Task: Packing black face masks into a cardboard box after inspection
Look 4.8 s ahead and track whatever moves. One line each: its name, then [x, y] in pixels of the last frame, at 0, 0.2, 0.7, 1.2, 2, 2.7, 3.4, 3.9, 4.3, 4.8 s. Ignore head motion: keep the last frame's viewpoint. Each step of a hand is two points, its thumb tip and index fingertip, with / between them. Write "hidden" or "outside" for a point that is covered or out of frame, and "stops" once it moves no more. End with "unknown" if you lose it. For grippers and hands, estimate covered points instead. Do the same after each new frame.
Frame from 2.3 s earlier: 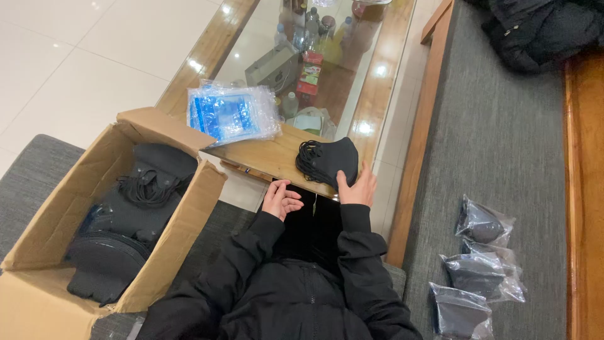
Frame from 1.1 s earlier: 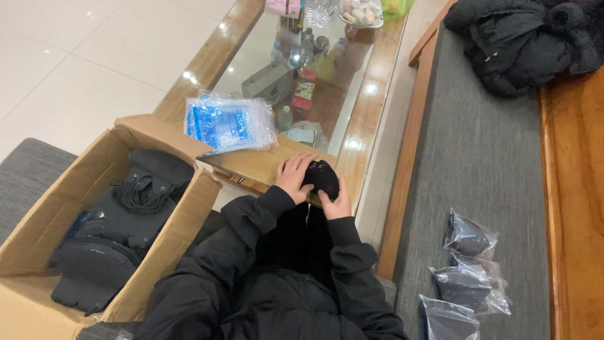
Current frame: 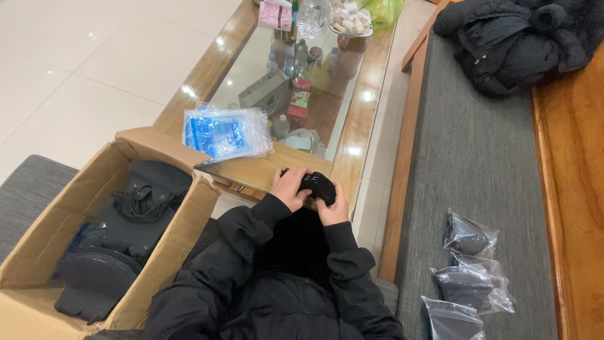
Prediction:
left hand: [312, 191]/[311, 174] [313, 191]/[319, 173] [317, 195]/[322, 176] [317, 195]/[327, 174] [309, 193]/[327, 171] [312, 191]/[330, 169] [315, 194]/[325, 168] [321, 188]/[291, 159] [312, 186]/[298, 164] [296, 172]/[285, 152]
right hand: [318, 198]/[324, 186] [321, 196]/[329, 179] [323, 198]/[329, 181] [325, 195]/[333, 179] [324, 193]/[330, 178] [326, 194]/[333, 179] [325, 194]/[330, 184] [322, 190]/[327, 182] [323, 193]/[334, 186] [316, 186]/[336, 191]

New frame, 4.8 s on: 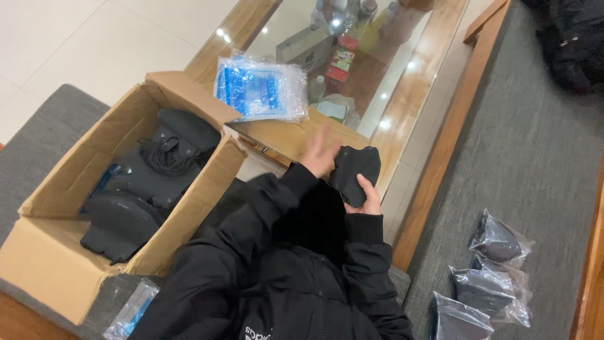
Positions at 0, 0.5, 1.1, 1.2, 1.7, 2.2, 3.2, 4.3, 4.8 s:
stack of black face masks: [356, 173] [355, 174] [351, 175] [349, 175] [376, 176] [358, 180] [367, 176] [355, 184] [333, 190]
clear plastic bag with blue strip: [261, 91] [261, 91] [263, 87] [262, 86] [324, 111] [332, 140] [352, 144] [345, 176] [333, 188]
left hand: [333, 146]/[324, 121] [286, 102]/[274, 89] [258, 93]/[258, 71] [257, 89]/[266, 76] [319, 144]/[333, 133] [335, 161]/[337, 159] [356, 181]/[356, 178] [311, 158]/[313, 143] [332, 184]/[329, 168]
right hand: [354, 166]/[371, 173] [356, 175]/[363, 172] [353, 177]/[358, 170] [353, 176]/[357, 171] [377, 174]/[383, 174] [357, 180]/[371, 174] [357, 174]/[366, 174] [370, 183]/[377, 172] [366, 180]/[364, 173]

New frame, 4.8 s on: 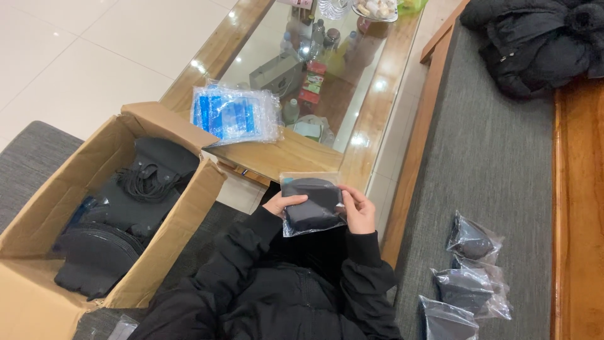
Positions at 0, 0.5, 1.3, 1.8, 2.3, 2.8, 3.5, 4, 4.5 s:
stack of black face masks: [312, 204] [325, 186] [337, 186] [409, 223] [422, 291] [459, 303] [451, 296] stops
clear plastic bag with blue strip: [312, 202] [326, 186] [340, 187] [423, 221] [429, 291] [465, 306] [455, 296] stops
left hand: [311, 199]/[308, 184] [311, 188]/[302, 155] [329, 194]/[336, 169] [315, 226]/[318, 215] [310, 227]/[316, 221] [310, 228]/[314, 224] [269, 224]/[275, 209] [115, 222]/[105, 202] [74, 215]/[51, 198]
right hand: [344, 192]/[341, 186] [323, 198]/[339, 182] [331, 197]/[359, 173] [411, 224]/[425, 228] [426, 291]/[443, 308] [461, 308]/[481, 339] [393, 234]/[405, 229] [316, 231]/[313, 227] [314, 227]/[312, 224]

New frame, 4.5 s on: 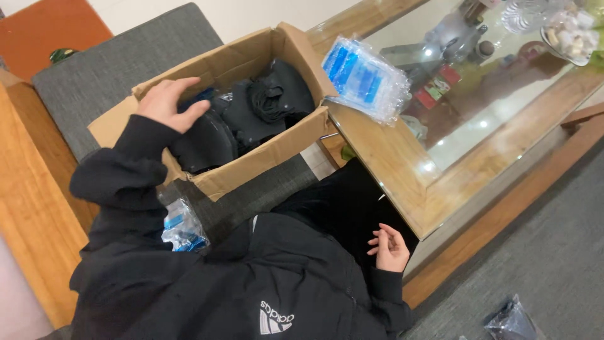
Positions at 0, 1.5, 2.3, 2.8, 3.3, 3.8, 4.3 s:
stack of black face masks: [277, 94] [282, 94] [295, 26] [434, 200] [430, 192] [432, 189] [390, 194]
left hand: [209, 102]/[198, 78] [291, 86]/[281, 51] [288, 23]/outside [428, 202]/[443, 187] [427, 198]/[465, 176] [423, 201]/[450, 172] [402, 210]/[392, 192]
right hand: [382, 230]/[381, 225] [385, 232]/[381, 227] [383, 227]/[380, 222] [425, 202]/[464, 197] [423, 200]/[436, 197] [423, 198]/[436, 199] [399, 209]/[415, 201]

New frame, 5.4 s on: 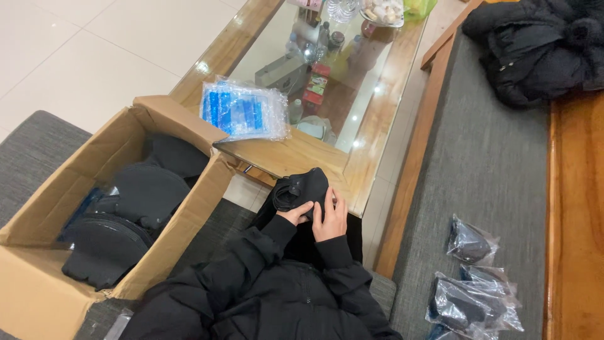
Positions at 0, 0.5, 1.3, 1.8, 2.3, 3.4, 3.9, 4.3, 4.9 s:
stack of black face masks: [302, 193] [304, 193] [301, 190] [295, 186] [299, 188] [304, 187] [303, 189] [301, 186] [296, 180]
single black face mask: hidden hidden [314, 187] [348, 183] [349, 181] [349, 180] [349, 180] [349, 180] hidden
single black face mask: hidden hidden hidden hidden hidden hidden hidden [317, 181] [348, 180]
left hand: [317, 201]/[306, 195] [321, 203]/[309, 194] [318, 202]/[305, 189] [309, 195]/[308, 193] [308, 201]/[305, 195] [317, 199]/[309, 184] [315, 202]/[306, 187] [314, 199]/[306, 186] [307, 188]/[306, 183]
right hand: [317, 203]/[329, 186] [318, 204]/[332, 187] [324, 198]/[328, 195] [356, 194]/[358, 197] [350, 196]/[359, 188] [322, 198]/[337, 181] [321, 196]/[332, 188] [316, 199]/[317, 195] [352, 193]/[354, 195]

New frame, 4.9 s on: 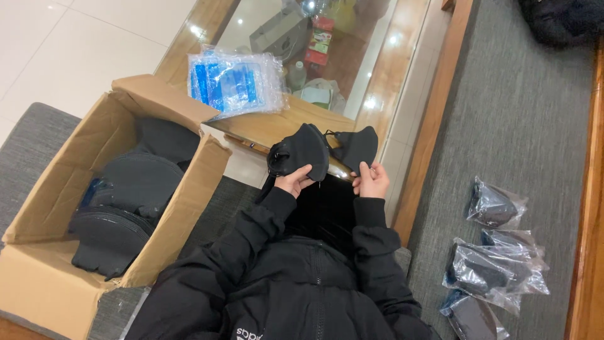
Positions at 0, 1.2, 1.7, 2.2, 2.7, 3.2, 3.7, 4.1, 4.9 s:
stack of black face masks: [299, 155] [310, 158] [312, 160] [312, 164] [314, 169] [305, 158] [305, 161] [300, 151] [303, 154]
single black face mask: hidden hidden hidden hidden hidden [323, 153] [322, 146] [356, 146] [357, 144]
left hand: [312, 163]/[311, 157] [326, 171]/[319, 162] [325, 175]/[319, 162] [323, 177]/[320, 170] [326, 182]/[323, 172] [321, 171]/[311, 159] [322, 173]/[315, 165] [311, 166]/[314, 166] [315, 167]/[315, 165]
right hand: [362, 163]/[365, 165] [351, 164]/[357, 153] [340, 154]/[351, 138] [334, 153]/[341, 133] [333, 157]/[338, 157] [322, 171]/[322, 168] [334, 161]/[332, 156] [365, 160]/[369, 156] [363, 158]/[365, 152]

